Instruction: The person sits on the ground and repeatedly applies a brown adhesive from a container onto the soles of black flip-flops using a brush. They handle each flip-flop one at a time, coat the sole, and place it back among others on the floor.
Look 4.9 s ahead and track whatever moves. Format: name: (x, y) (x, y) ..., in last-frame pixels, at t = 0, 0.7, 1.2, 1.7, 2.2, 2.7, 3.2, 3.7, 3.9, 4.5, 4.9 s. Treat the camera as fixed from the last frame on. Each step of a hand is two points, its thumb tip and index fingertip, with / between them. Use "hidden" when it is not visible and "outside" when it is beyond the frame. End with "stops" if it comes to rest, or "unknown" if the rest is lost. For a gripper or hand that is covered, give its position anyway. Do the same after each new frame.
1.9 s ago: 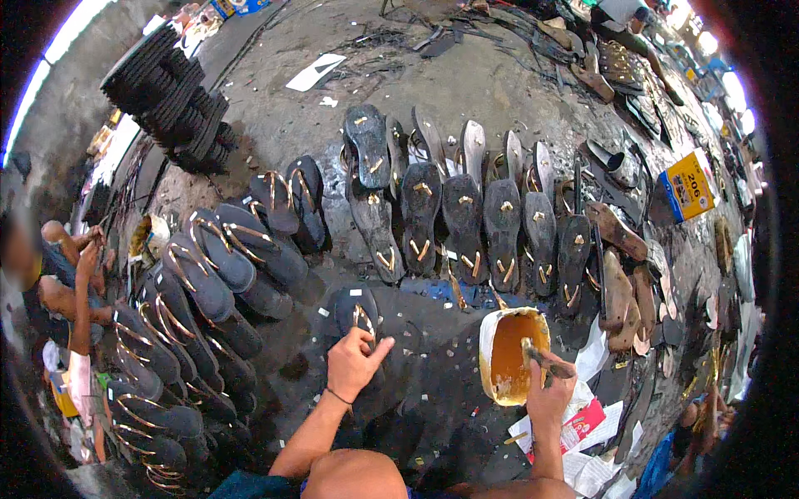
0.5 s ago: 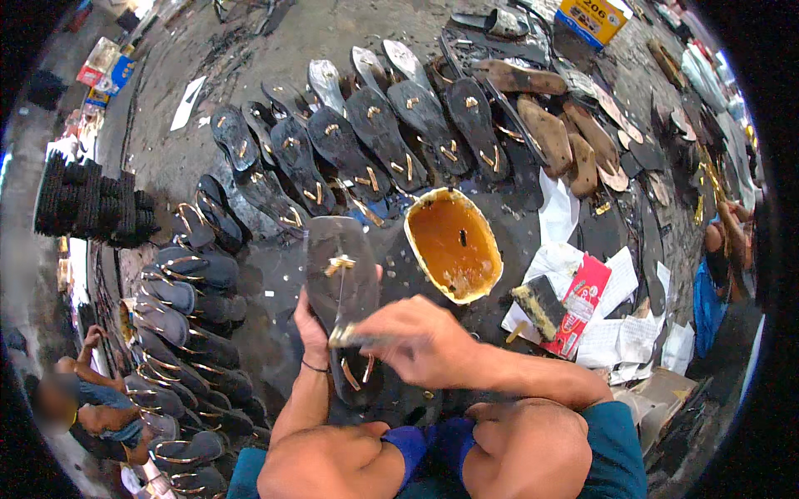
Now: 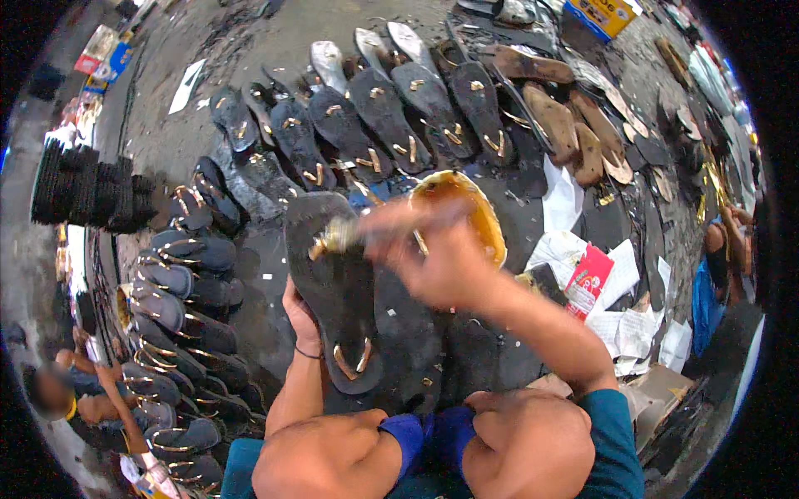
wooden-handled glue brush: (393, 225) (521, 284) (376, 320) (369, 309) (369, 397) (419, 286) (497, 225) (517, 294) (486, 275) (425, 197) (415, 185)
black flip-flop with gold straps: (332, 289) (334, 327) (318, 225) (349, 217) (331, 227) (302, 143) (263, 81) stops
black flip-flop with gold straps: hidden hidden hidden hidden hidden (313, 344) (313, 344) (315, 339) (320, 335) (344, 295) (355, 304)
left hand: (281, 265)/(323, 230) (314, 325)/(341, 315) (294, 242)/(323, 232) (314, 241)/(346, 227) (310, 225)/(338, 211) (284, 154)/(303, 139) (265, 258)/(267, 247) (358, 339)/(320, 322) (307, 305)/(309, 282) (295, 270)/(333, 246) (302, 274)/(346, 247)
right hand: (381, 257)/(372, 236) (515, 296)/(517, 277) (379, 332)/(345, 310) (375, 315)/(334, 290) (377, 379)/(335, 369) (404, 313)/(397, 294) (486, 235)/(488, 222) (518, 302)/(525, 294) (459, 300)/(458, 285) (395, 233)/(389, 212) (398, 193)/(397, 173)

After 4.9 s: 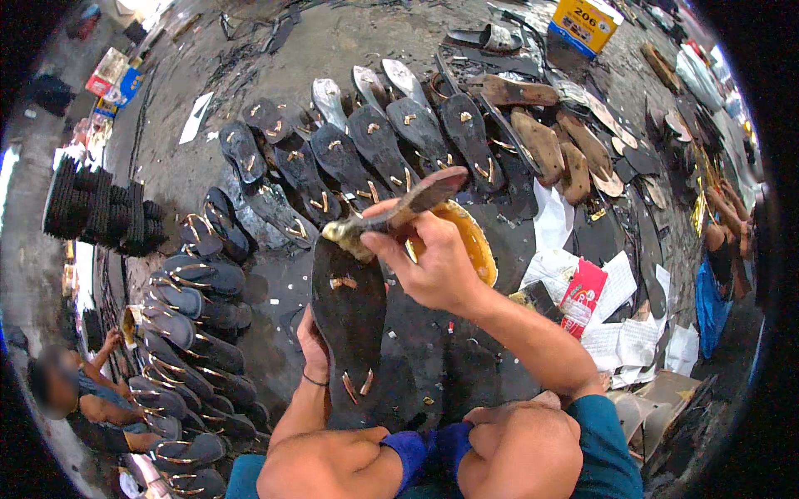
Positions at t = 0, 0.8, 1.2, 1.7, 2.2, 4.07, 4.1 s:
wooden-handled glue brush: (397, 213) (486, 267) (409, 272) (382, 300) (372, 420) (513, 294) (516, 292)
black flip-flop with gold straps: (350, 322) (328, 351) (330, 265) (299, 260) (325, 252) (304, 110) (304, 110)
black flip-flop with gold straps: hidden hidden hidden hidden hidden (202, 365) (230, 357)
left hand: (302, 297)/(343, 273) (307, 369)/(332, 363) (317, 272)/(349, 259) (287, 270)/(312, 270) (308, 259)/(339, 248) (193, 379)/(192, 368) (233, 371)/(231, 358)
right hand: (382, 221)/(381, 203) (485, 282)/(491, 258) (388, 308)/(381, 285) (369, 356)/(343, 333) (369, 397)/(333, 382) (509, 290)/(522, 277) (508, 290)/(522, 279)

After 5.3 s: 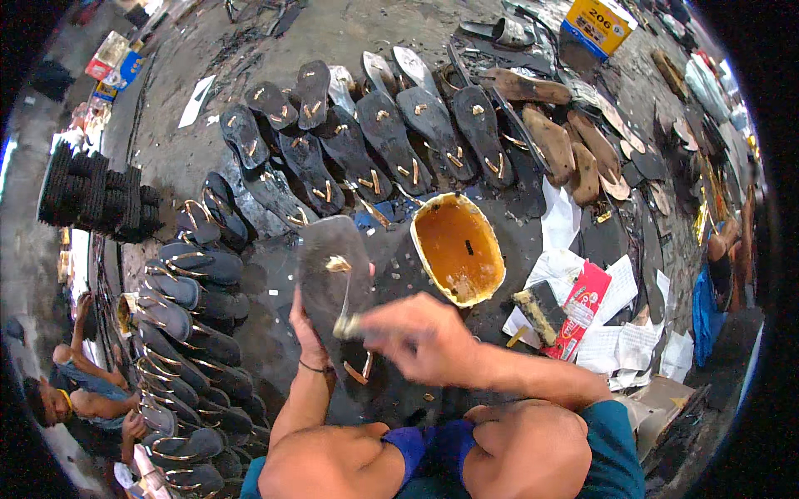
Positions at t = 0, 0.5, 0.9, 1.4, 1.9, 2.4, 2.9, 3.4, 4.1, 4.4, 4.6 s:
wooden-handled glue brush: (387, 331) (401, 231) (467, 237) (485, 264) (390, 356) (373, 387) (424, 318) (505, 268) (510, 261) (514, 284) (514, 291)
black flip-flop with gold straps: (340, 299) (337, 306) (334, 351) (330, 283) (310, 258) (350, 257) (351, 179) (346, 79) stops
black flip-flop with gold straps: hidden hidden hidden hidden hidden hidden hidden hidden (176, 357) (179, 377) (219, 354)
black flip-flop with gold straps: hidden hidden hidden hidden hidden hidden hidden hidden (172, 314) (186, 344) (237, 313)
left hand: (307, 287)/(339, 263) (294, 285)/(324, 258) (287, 356)/(314, 346) (304, 282)/(330, 274) (304, 273)/(321, 277) (319, 267)/(350, 260) (325, 186)/(350, 177) (349, 124)/(360, 125) (165, 352)/(165, 348) (179, 389)/(177, 380) (241, 383)/(232, 370)
right hand: (375, 331)/(363, 314) (379, 266)/(372, 247) (459, 245)/(462, 237) (456, 299)/(449, 280) (388, 355)/(364, 322) (376, 372)/(345, 359) (403, 339)/(395, 320) (490, 278)/(490, 269) (499, 270)/(508, 263) (507, 286)/(519, 278) (504, 286)/(524, 280)

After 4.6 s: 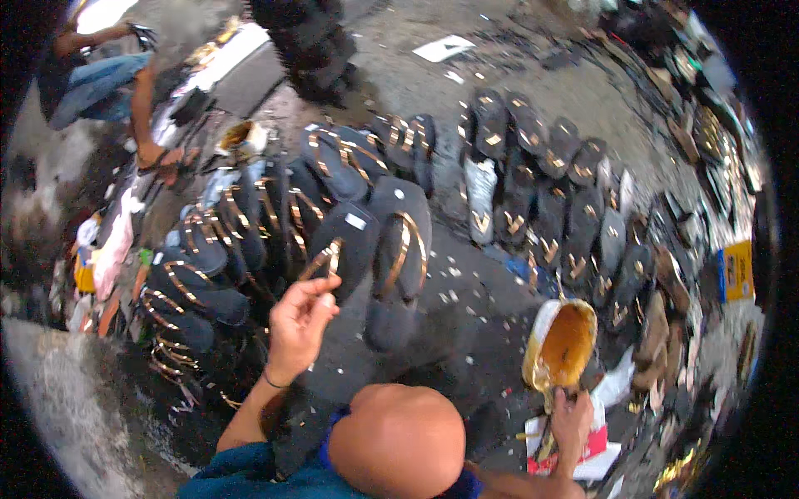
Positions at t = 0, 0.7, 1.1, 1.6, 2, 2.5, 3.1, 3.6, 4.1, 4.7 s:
wooden-handled glue brush: (558, 402) (559, 399) (561, 395) (538, 325) (562, 327) (601, 297) (594, 352) (554, 329) (511, 377) (518, 360)
black flip-flop with gold straps: (332, 259) (373, 335) (445, 329) (483, 333) (473, 329) (471, 326) (399, 333) (518, 284) (523, 263) (535, 298)
black flip-flop with gold straps: (399, 249) (446, 307) stops
left hand: (328, 300)/(328, 281) (360, 358)/(368, 315) (428, 352)/(447, 306) (480, 273)/(506, 287) (460, 275)/(491, 282) (449, 274)/(482, 274) (359, 306)/(381, 315) (484, 267)/(515, 283) (496, 257)/(521, 277) (501, 274)/(522, 288)
right hand: (557, 392)/(569, 399) (551, 401)/(562, 404) (546, 401)/(556, 403) (512, 349)/(524, 328) (536, 337)/(548, 323) (572, 301)/(580, 288) (578, 354)/(588, 345) (541, 340)/(549, 322) (497, 388)/(506, 369) (507, 366)/(517, 338)

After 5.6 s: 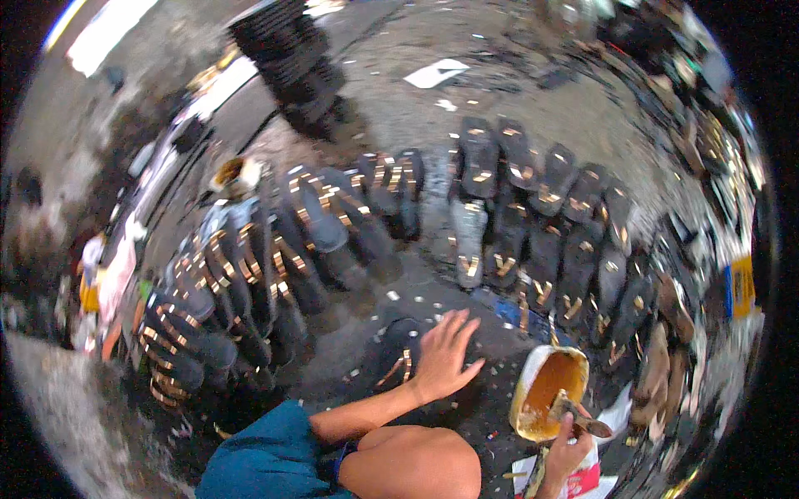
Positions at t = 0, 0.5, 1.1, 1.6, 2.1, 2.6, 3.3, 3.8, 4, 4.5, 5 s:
wooden-handled glue brush: (579, 415) (579, 393) (578, 397) (583, 400) (572, 418) (546, 443) (574, 417) (564, 381) (518, 408) (484, 421) (573, 417)
black flip-flop with gold straps: hidden (185, 302) (207, 289) (303, 337) (448, 390) (461, 387) (463, 389) (463, 390) (473, 408) (434, 355) (396, 381)
black flip-flop with gold straps: hidden hidden hidden (261, 297) (416, 343) stops
black flip-flop with gold straps: hidden hidden hidden (225, 303) (338, 325) stops
left hand: (477, 360)/(474, 322) (289, 347)/(258, 316) (226, 268)/(201, 260) (275, 328)/(276, 298) (417, 409)/(420, 392) (464, 410)/(481, 380) (467, 347)/(488, 351) (442, 343)/(485, 351) (454, 357)/(487, 361) (420, 315)/(457, 313) (368, 347)/(387, 351)
right hand: (568, 418)/(575, 409) (570, 391)/(579, 383) (566, 398)/(573, 388) (570, 404)/(579, 394) (560, 421)/(570, 419) (533, 449)/(542, 451) (548, 419)/(556, 406) (542, 385)/(556, 373) (510, 402)/(520, 395) (467, 422)/(476, 411) (560, 423)/(572, 412)

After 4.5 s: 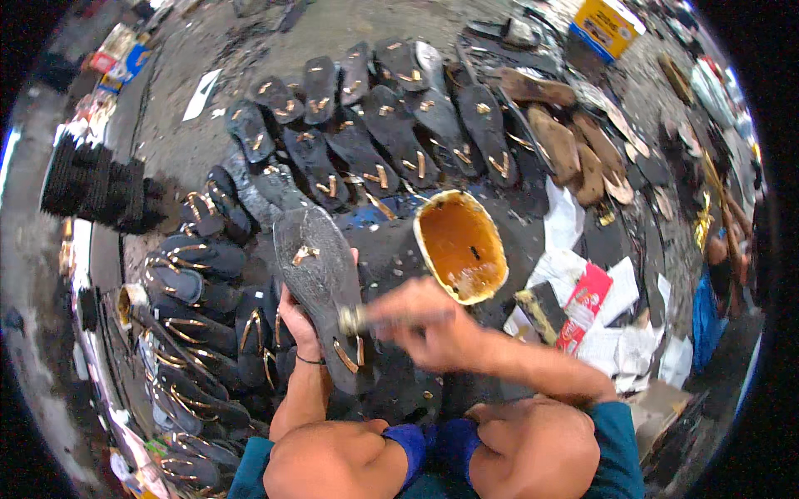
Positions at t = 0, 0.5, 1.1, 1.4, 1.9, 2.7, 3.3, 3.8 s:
wooden-handled glue brush: (393, 319) (509, 249) (394, 311) (401, 344) (388, 339) (533, 291) (500, 265) (444, 252)
black flip-flop with gold straps: (335, 296) (335, 296) hidden hidden hidden hidden (343, 299) (361, 299)
black flip-flop with gold straps: (325, 297) (342, 342) (343, 249) (318, 237) (377, 236) (453, 65) (456, 74) (456, 74)
left hand: (288, 275)/(323, 249) (298, 333)/(319, 324) (322, 251)/(355, 248) (294, 252)/(329, 239) (348, 253)/(387, 241) (429, 76)/(442, 75) (380, 331)/(348, 305) (331, 260)/(355, 249)
right hand: (381, 332)/(372, 317) (500, 263)/(504, 246) (390, 319)/(367, 285) (395, 352)/(369, 342) (387, 320)/(355, 302) (508, 300)/(511, 284) (495, 280)/(506, 270) (414, 278)/(411, 248)

